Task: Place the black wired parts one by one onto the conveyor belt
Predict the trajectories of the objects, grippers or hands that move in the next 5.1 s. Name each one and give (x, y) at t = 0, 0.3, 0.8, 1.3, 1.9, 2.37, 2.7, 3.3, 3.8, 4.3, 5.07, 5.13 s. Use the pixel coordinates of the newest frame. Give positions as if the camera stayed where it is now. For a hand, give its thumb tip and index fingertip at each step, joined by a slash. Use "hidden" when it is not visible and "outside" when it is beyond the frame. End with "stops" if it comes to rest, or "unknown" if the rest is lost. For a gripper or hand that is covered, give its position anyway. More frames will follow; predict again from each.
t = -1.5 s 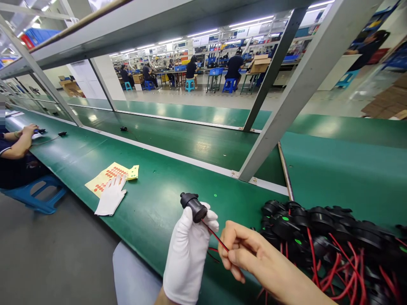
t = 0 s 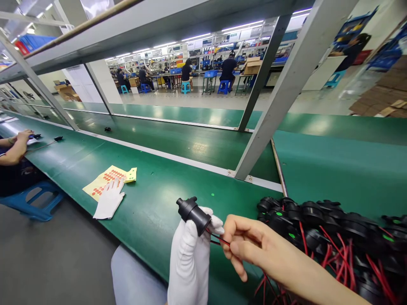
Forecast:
black pump with red wire: (194, 214) (193, 217) (192, 221) (191, 221) (199, 212) (198, 216) (190, 232) (200, 269) (199, 266) (200, 264) (201, 255) (199, 253)
left hand: (190, 217)/(204, 212) (189, 221)/(204, 215) (186, 226)/(203, 220) (185, 226)/(203, 221) (194, 212)/(205, 212) (192, 219)/(205, 216) (185, 237)/(208, 241) (197, 251)/(216, 259) (191, 281)/(215, 260) (209, 240)/(217, 227) (193, 265)/(216, 254) (191, 262)/(214, 253)
right hand: (219, 242)/(228, 249) (225, 252)/(232, 251) (226, 250)/(234, 255) (228, 254)/(232, 254) (217, 248)/(234, 260) (225, 261)/(238, 268) (228, 255)/(227, 269) (237, 272)/(229, 268) (239, 278)/(231, 272) (245, 281)/(232, 275) (231, 257)/(232, 264) (231, 257)/(232, 264)

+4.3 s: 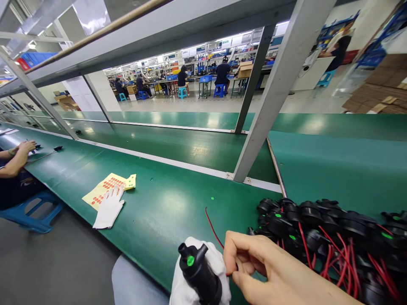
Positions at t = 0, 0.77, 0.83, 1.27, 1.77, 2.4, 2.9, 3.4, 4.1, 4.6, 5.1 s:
black pump with red wire: (200, 272) (200, 262) (198, 260) (200, 224) (224, 255) (229, 249) (182, 123) (186, 142) stops
black pump with red wire: hidden hidden hidden hidden hidden hidden hidden (269, 212) (284, 221) (279, 218) (264, 237)
left hand: (208, 246)/(216, 232) (192, 273)/(216, 261) (191, 269)/(213, 259) (195, 222)/(213, 228) (235, 266)/(231, 248) (239, 259)/(236, 253) (176, 206)/(186, 201) (175, 205)/(184, 204) (211, 222)/(213, 212) (260, 221)/(261, 211) (268, 245)/(257, 228)
right hand: (246, 287)/(233, 281) (231, 263)/(232, 270) (231, 264)/(232, 271) (223, 254)/(236, 271) unknown

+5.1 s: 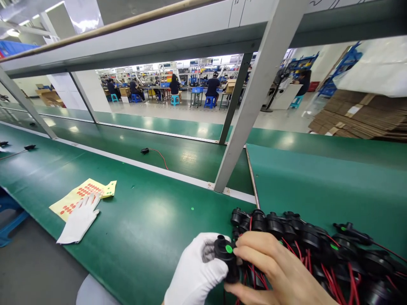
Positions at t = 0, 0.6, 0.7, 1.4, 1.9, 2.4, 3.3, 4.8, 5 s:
black pump with red wire: (225, 256) (218, 261) (215, 259) (210, 265) (206, 253) (178, 241) (169, 159) (162, 156) (157, 153)
left hand: (231, 263)/(227, 243) (218, 253)/(228, 267) (207, 243)/(228, 262) (223, 276)/(216, 247) (222, 268)/(208, 244) (174, 235)/(200, 247) (147, 202)/(151, 200) (145, 170)/(150, 173) (145, 169)/(150, 172)
right hand: (238, 272)/(234, 256) (227, 282)/(226, 255) (222, 274)/(222, 252) (225, 283)/(217, 239) (218, 254)/(215, 244) (186, 237)/(186, 245) (170, 164)/(169, 161) (166, 160)/(165, 156) (180, 169)/(179, 168)

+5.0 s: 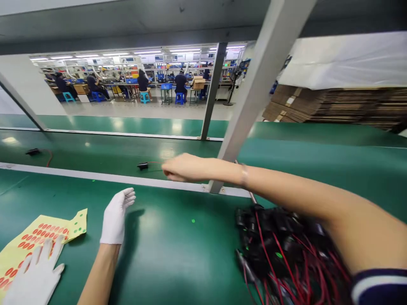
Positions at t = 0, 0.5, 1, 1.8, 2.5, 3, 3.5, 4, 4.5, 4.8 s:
black pump with red wire: hidden (321, 250) hidden outside outside outside hidden outside outside (186, 125)
left hand: (126, 190)/(133, 190) (210, 248)/(219, 253) (281, 277)/(288, 264) outside (242, 302)/outside outside outside outside outside (141, 292)/(155, 255)
right hand: (173, 181)/(171, 179) (267, 212)/(279, 219) (301, 228)/(321, 257) outside outside/(251, 301) outside outside/(259, 301) outside/(239, 298) (216, 283)/(228, 297) (177, 137)/(173, 128)

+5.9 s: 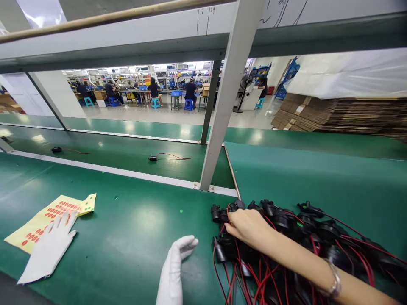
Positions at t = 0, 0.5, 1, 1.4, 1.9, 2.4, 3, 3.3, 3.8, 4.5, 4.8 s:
black pump with red wire: (220, 214) (185, 234) (181, 258) (188, 271) (156, 282) (157, 273) (159, 264) (162, 267) (164, 272) (161, 266) (163, 269)
small round green sticker: (181, 211) (181, 211) (181, 211) (181, 211) (181, 211) (183, 212) (164, 265) (166, 267) (169, 264) (173, 260) hidden
left hand: (176, 240)/(192, 240) (188, 221)/(212, 230) (202, 263)/(189, 258) (209, 285)/(199, 264) (158, 292)/(167, 269) unknown
right hand: (230, 220)/(238, 227) (234, 247)/(253, 266) (206, 277)/(197, 254) (202, 282)/(193, 269) (191, 208)/(193, 212) (181, 213)/(184, 213) (170, 255)/(170, 269) (174, 260)/(171, 272) (175, 262)/(175, 267) (177, 277)/(163, 267) (179, 279)/(162, 274)

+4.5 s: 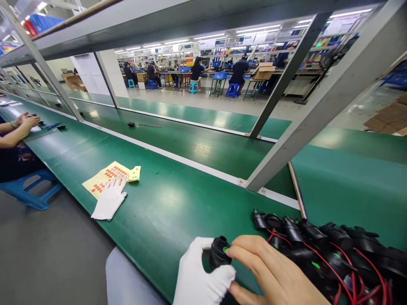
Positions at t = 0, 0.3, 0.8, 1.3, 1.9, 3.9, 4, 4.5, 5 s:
black pump with red wire: (220, 253) (222, 257) (238, 269) (230, 257) (243, 278) (208, 145) stops
black pump with red wire: hidden hidden hidden hidden hidden hidden (275, 218) (273, 214) (274, 252)
small round green sticker: (226, 250) hidden hidden hidden (239, 268) hidden hidden hidden hidden
left hand: (224, 268)/(222, 247) (224, 266)/(221, 250) (232, 257)/(234, 259) (211, 220)/(234, 249) (238, 271)/(233, 250) (180, 224)/(196, 227) (184, 223)/(200, 227) (231, 227)/(240, 238) (278, 265)/(272, 236)
right hand: (233, 270)/(221, 255) (234, 272)/(218, 260) (244, 272)/(235, 257) (225, 244)/(225, 238) (233, 278)/(226, 241) (207, 157)/(206, 151) (220, 170)/(218, 165) (266, 214)/(266, 208) (293, 265)/(270, 245)

